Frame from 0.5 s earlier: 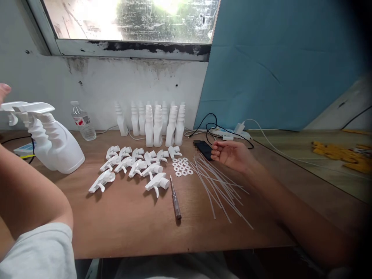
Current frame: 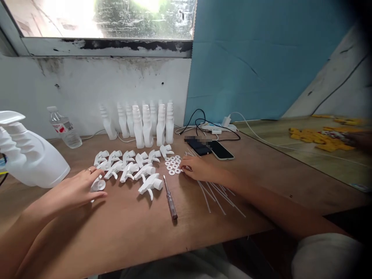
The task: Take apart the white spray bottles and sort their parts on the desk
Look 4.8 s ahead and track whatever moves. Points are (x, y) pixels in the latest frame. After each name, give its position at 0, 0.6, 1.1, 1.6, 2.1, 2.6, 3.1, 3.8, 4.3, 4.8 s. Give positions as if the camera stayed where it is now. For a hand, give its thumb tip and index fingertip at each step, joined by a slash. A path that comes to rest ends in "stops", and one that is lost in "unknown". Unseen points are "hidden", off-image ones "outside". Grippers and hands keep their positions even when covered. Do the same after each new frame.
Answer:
white trigger spray head: (97, 185) (131, 214) (159, 213) (158, 217) (159, 219) (160, 223) (160, 219) stops
thin white dip tube: hidden hidden hidden hidden hidden hidden hidden (221, 178) (207, 153) (214, 161)
small white ring washer: (182, 170) (182, 173) (167, 196) (164, 202) (164, 202) (164, 202) hidden hidden hidden hidden
left hand: (108, 189)/(105, 179) (132, 215)/(144, 206) (161, 213)/(167, 202) (162, 215)/(164, 200) (160, 216)/(163, 214) (161, 216)/(165, 212) (159, 217)/(163, 211) (162, 217)/(167, 199) (162, 220)/(170, 199) (162, 220)/(171, 199)
right hand: (184, 169)/(181, 172) (186, 175)/(188, 176) (173, 199)/(168, 200) (172, 211)/(166, 208) (170, 214)/(165, 213) (171, 212)/(166, 211) (180, 183)/(172, 184) (211, 174)/(216, 174) (182, 176)/(179, 179) (181, 185)/(176, 188)

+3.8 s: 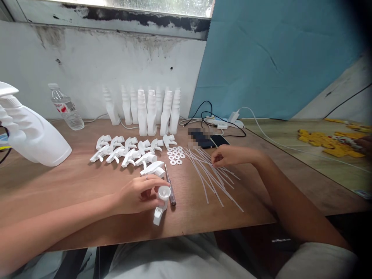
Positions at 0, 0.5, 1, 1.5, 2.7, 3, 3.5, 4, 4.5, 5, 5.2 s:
white trigger spray head: (162, 204) (163, 206) (163, 206) (163, 206) (162, 208) (162, 209) (161, 208) (183, 173) (200, 163) stops
white plastic bottle body: (142, 114) (142, 114) (142, 114) (142, 114) (142, 114) (142, 114) (142, 114) (142, 114) (142, 115) (134, 107) (125, 107)
thin white dip tube: (223, 172) (216, 143) (223, 152) (215, 150) (225, 175) (214, 175) (196, 163) (197, 109) (188, 114) (181, 114) (178, 117)
left hand: (163, 203)/(169, 187) (162, 206)/(172, 187) (162, 206)/(172, 187) (162, 206)/(173, 187) (163, 207)/(172, 190) (163, 208)/(171, 192) (162, 207)/(170, 190) (147, 146)/(148, 138) (146, 105)/(140, 99) (140, 108)/(141, 93) (143, 110)/(148, 96)
right hand: (214, 167)/(218, 168) (187, 166)/(183, 168) (185, 174)/(180, 177) (181, 176)/(174, 177) (168, 191)/(174, 198) (166, 191)/(173, 199) (165, 192)/(168, 195) (192, 151)/(189, 161) (199, 137)/(200, 138) (199, 138)/(194, 140) (197, 141)/(192, 142)

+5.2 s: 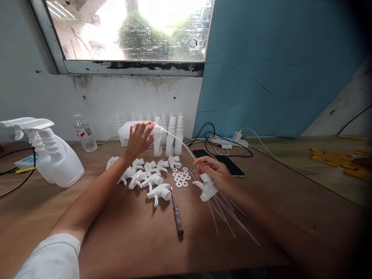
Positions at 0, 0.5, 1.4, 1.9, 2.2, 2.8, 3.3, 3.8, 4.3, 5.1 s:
white trigger spray head: (208, 188) (211, 190) (242, 113) (236, 118) (206, 138) (210, 127) (178, 133) (171, 137) (161, 142) (160, 147)
white plastic bottle body: (135, 133) (137, 129) (155, 152) (178, 189) (179, 196) (178, 199) (189, 215) (166, 206) (158, 196) (156, 200)
thin white dip tube: (181, 143) (179, 144) (195, 121) hidden hidden hidden hidden hidden hidden hidden
left hand: (150, 135)/(155, 124) (152, 136)/(161, 125) (171, 146)/(175, 135) (192, 173)/(193, 167) (194, 177)/(198, 164) (200, 167)/(173, 167) (174, 135)/(175, 127) (163, 132)/(168, 127) (154, 140)/(154, 139) (151, 145)/(143, 152)
right hand: (200, 165)/(195, 165) (199, 166)/(195, 166) (215, 117)/(205, 114) (202, 130)/(195, 131) (189, 147)/(184, 144) (192, 135)/(188, 140) (188, 144)/(176, 151) (175, 151)/(163, 149) (161, 157)/(151, 153) (162, 163)/(150, 159)

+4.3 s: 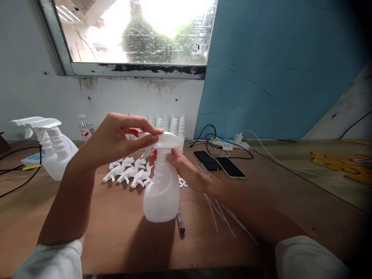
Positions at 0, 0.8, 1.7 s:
left hand: (158, 139)/(159, 138) (156, 144)/(148, 150) (154, 145)/(144, 152)
right hand: (165, 155)/(155, 152) (166, 160)/(154, 157) (166, 160)/(154, 163)

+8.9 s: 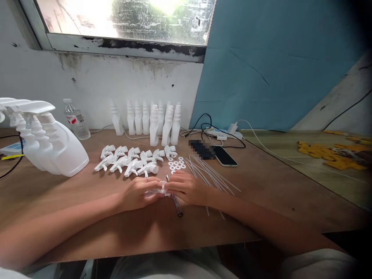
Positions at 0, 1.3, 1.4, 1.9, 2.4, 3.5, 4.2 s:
thin white dip tube: hidden (207, 184) (208, 183) (197, 146) (218, 160) (184, 156) (199, 157)
left hand: (159, 195)/(165, 191) (160, 195)/(160, 191) (160, 195)/(160, 191) (162, 198)/(164, 183) (163, 199)/(163, 187) stops
right hand: (168, 191)/(166, 191) (205, 182)/(210, 184) (206, 182)/(211, 184) (191, 154)/(190, 156) (187, 171)/(182, 172) (183, 163)/(173, 168) (183, 172)/(179, 181)

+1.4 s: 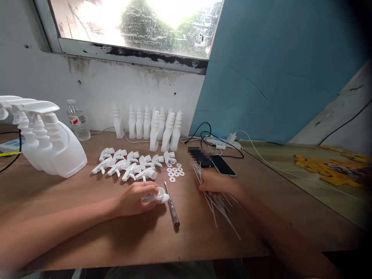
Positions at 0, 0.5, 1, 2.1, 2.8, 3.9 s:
thin white dip tube: (206, 191) (196, 154) (217, 170) (184, 163) (199, 165) (192, 156)
left hand: (157, 202)/(158, 197) (159, 205)/(162, 189) (160, 205)/(161, 194) (161, 207)/(160, 192) (161, 207)/(161, 194) (162, 205)/(167, 191)
right hand: (204, 191)/(209, 193) (191, 161)/(190, 163) (186, 178)/(181, 179) (183, 170)/(172, 174) (182, 179)/(178, 189) (164, 187)/(168, 191)

